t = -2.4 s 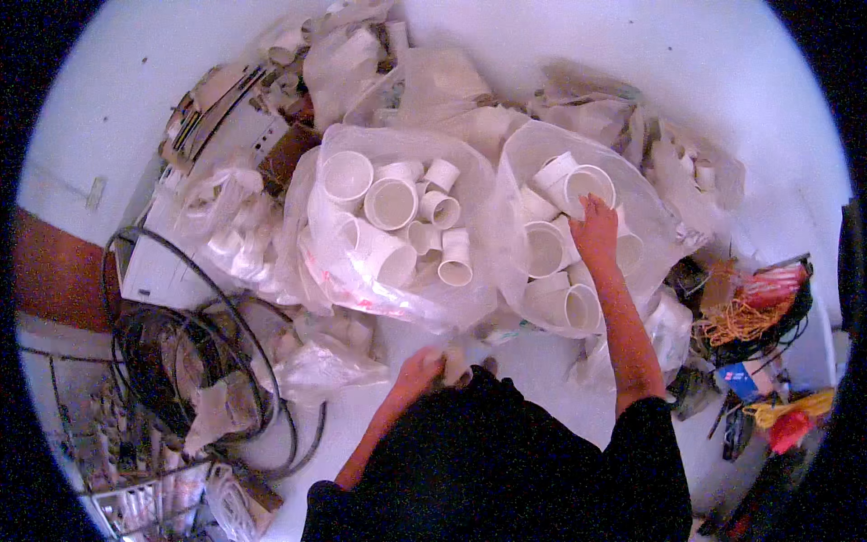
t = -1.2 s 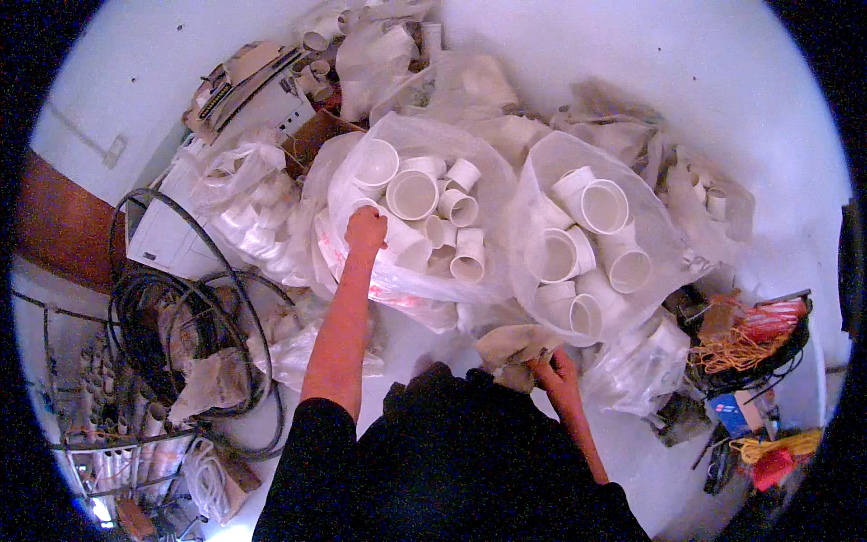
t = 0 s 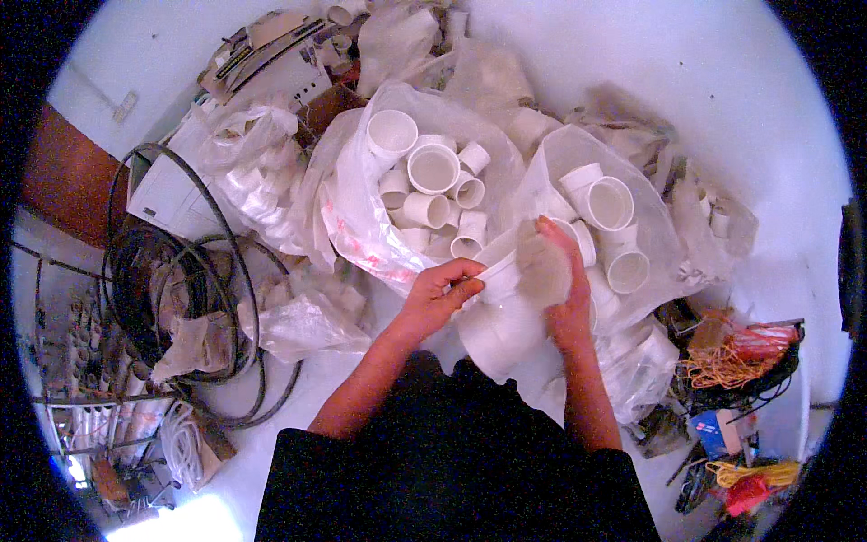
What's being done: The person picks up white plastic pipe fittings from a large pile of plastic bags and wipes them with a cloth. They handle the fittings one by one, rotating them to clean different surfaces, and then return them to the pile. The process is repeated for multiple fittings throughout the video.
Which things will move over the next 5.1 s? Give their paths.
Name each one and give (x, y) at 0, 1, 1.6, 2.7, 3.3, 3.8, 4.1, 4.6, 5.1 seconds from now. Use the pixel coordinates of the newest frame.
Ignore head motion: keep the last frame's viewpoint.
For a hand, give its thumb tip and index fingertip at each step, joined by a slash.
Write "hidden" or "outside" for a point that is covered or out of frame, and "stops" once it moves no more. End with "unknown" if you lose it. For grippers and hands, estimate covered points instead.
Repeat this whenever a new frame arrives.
white plastic elbow pipe fitting: (504, 306) (386, 336) (327, 369) (289, 407) (256, 451) (249, 483) (253, 478) (256, 489) (221, 462)
beige wiping cloth: (543, 268) hidden hidden (288, 408) (257, 458) (297, 459) (294, 467) (218, 443) (185, 467)
left hand: (482, 284)/(485, 276) (317, 345)/(327, 338) (288, 387)/(289, 366) (286, 427)/(293, 409) (255, 464)/(262, 447) (244, 507)/(252, 474) (249, 502)/(259, 474) (248, 503)/(257, 488) (213, 458)/(207, 458)
right hand: (540, 271)/(550, 232) (436, 328)/(412, 329) (361, 404)/(354, 362) (294, 408)/(291, 373) (267, 459)/(233, 436) (254, 445)/(261, 430) (254, 452)/(263, 443) (199, 431)/(202, 420) (188, 462)/(181, 464)

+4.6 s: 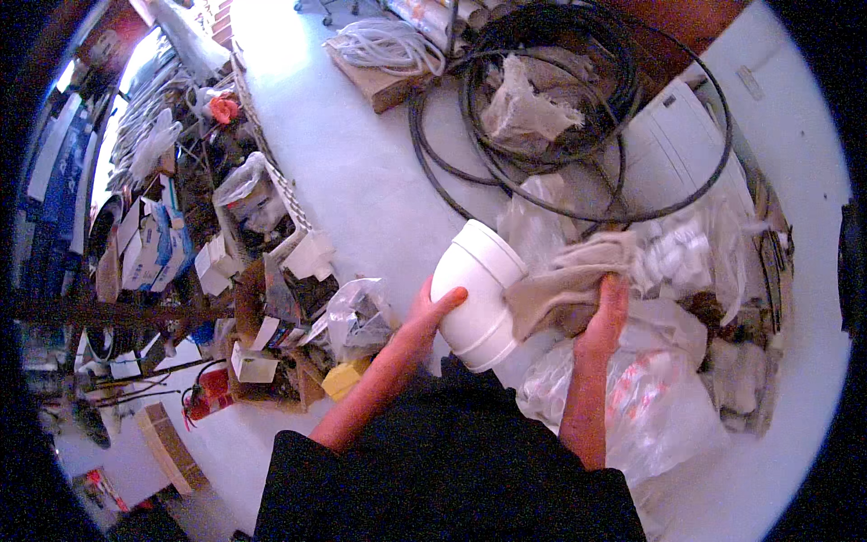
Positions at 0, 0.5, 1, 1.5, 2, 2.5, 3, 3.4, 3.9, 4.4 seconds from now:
white plastic elbow pipe fitting: (477, 297) (530, 259) (531, 210) (430, 143) (389, 99) (392, 71) (377, 57) (329, 45) (288, 29) (305, 18)
beige wiping cloth: (569, 282) (538, 194) (510, 159) (488, 148) (437, 97) (404, 43) (387, 32) (359, 38) (325, 45) (341, 9)
left hand: (463, 290)/(458, 273) (545, 257)/(517, 211) (532, 229)/(505, 178) (419, 148)/(403, 113) (364, 111)/(357, 84) (355, 62)/(389, 74) (347, 57)/(372, 65) (299, 42)/(323, 50) (274, 28)/(272, 40) (262, 23)/(286, 27)
right hand: (604, 277)/(601, 267) (552, 213)/(545, 191) (539, 153)/(520, 166) (468, 116)/(456, 136) (426, 89)/(428, 91) (416, 47)/(406, 39) (396, 33)/(390, 29) (355, 32)/(357, 38) (319, 36)/(316, 50) (337, 6)/(338, 11)

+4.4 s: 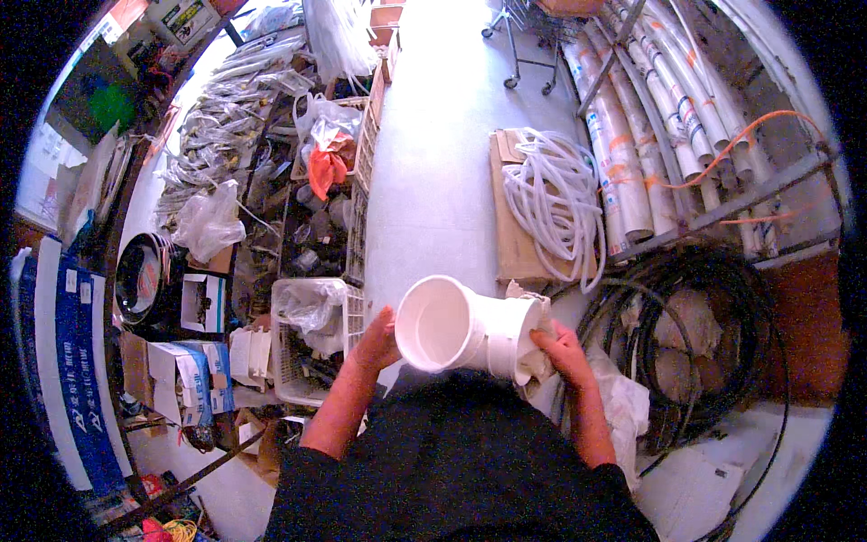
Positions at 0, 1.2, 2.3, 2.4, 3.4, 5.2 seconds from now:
white plastic elbow pipe fitting: (470, 329) (449, 174) (476, 99) (476, 97) (437, 29) (462, 2)
beige wiping cloth: (534, 339) (485, 197) (454, 59) (454, 58) (430, 24) outside
left hand: (386, 304)/(432, 304) (417, 191)/(420, 190) (457, 95)/(465, 86) (457, 93)/(465, 85) (412, 35)/(418, 25) outside
right hand: (533, 336)/(529, 320) (487, 185)/(479, 186) (470, 65)/(464, 56) (470, 63)/(464, 55) (469, 14)/(475, 16) outside/(477, 5)

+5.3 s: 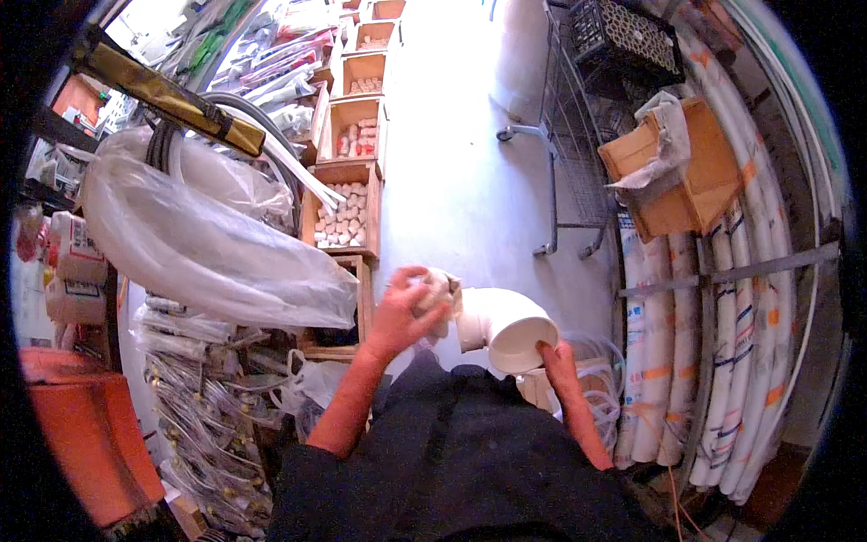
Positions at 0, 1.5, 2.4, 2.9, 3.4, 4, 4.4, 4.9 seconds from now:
white plastic elbow pipe fitting: (504, 324) (499, 166) (469, 85) (479, 57) (483, 51) (474, 18) (465, 17) (444, 3)
beige wiping cloth: (436, 297) (452, 141) (437, 67) (450, 54) (443, 38) (444, 42) outside outside
left hand: (445, 307)/(430, 298) (450, 134)/(468, 133) (435, 63)/(440, 60) (453, 42)/(453, 52) (443, 31)/(455, 38) (433, 35)/(434, 48) outside outside
right hand: (539, 344)/(534, 337) (539, 165)/(534, 169) (493, 82)/(497, 85) (505, 52)/(507, 58) (515, 47)/(514, 55) (494, 18)/(496, 23) (482, 18)/(485, 20) outside/(466, 4)

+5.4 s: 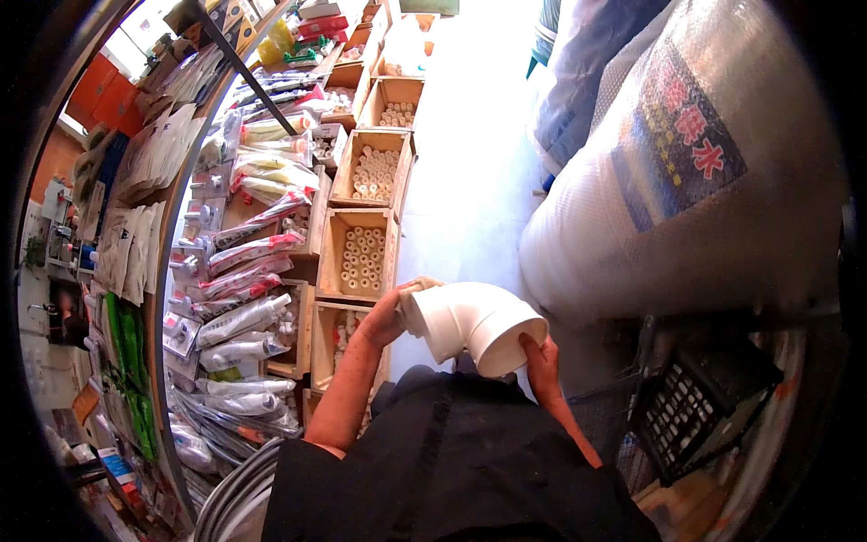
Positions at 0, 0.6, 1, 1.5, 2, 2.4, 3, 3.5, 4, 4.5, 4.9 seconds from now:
white plastic elbow pipe fitting: (477, 322) (498, 265) (508, 229) (464, 215) (400, 189) (426, 172) (459, 134) (470, 110) (474, 86) (451, 65) (446, 55)
beige wiping cloth: (415, 294) (423, 263) (374, 200) (422, 160) (395, 165) (465, 148) (484, 118) (498, 98) (485, 78) (471, 58) (467, 47)
left hand: (417, 281)/(440, 284) (405, 261)/(420, 257) (342, 202)/(352, 202) (424, 185)/(426, 172) (399, 172)/(414, 173) (412, 158)/(426, 157) (425, 106)/(441, 110) (452, 82)/(464, 101) (448, 72)/(462, 91) (423, 57)/(443, 72) (420, 46)/(437, 62)
right hand: (526, 334)/(520, 326) (535, 286)/(530, 278) (535, 254)/(538, 245) (486, 221)/(492, 215) (448, 181)/(449, 176) (466, 173)/(460, 175) (502, 132)/(493, 135) (515, 99)/(504, 114) (512, 60)/(501, 73) (484, 48)/(478, 54) (468, 46)/(472, 46)

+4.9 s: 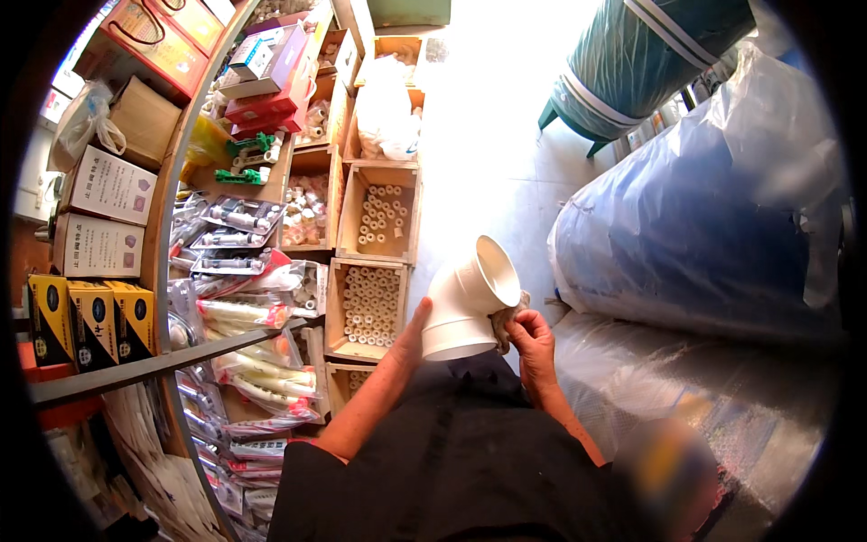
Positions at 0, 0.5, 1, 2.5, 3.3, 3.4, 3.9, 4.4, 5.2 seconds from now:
white plastic elbow pipe fitting: (467, 301) (485, 256) (497, 220) (425, 56) (393, 62) (387, 70) (373, 142) (389, 158) (417, 239)
beige wiping cloth: (508, 322) (537, 250) (541, 176) (467, 64) (413, 37) (383, 41) (332, 109) (342, 132) (430, 162)
left hand: (425, 298)/(451, 298) (467, 244)/(478, 248) (495, 205)/(499, 211) (410, 50)/(406, 66) (373, 77)/(362, 91) (354, 95)/(364, 105) (330, 149)/(342, 143) (368, 180)/(362, 185) (434, 261)/(417, 286)
right hand: (511, 324)/(516, 319) (531, 262)/(536, 255) (539, 194)/(534, 180) (462, 44)/(451, 59) (412, 42)/(400, 38) (401, 45)/(386, 37) (373, 95)/(349, 100) (373, 113)/(351, 117) (419, 177)/(416, 198)

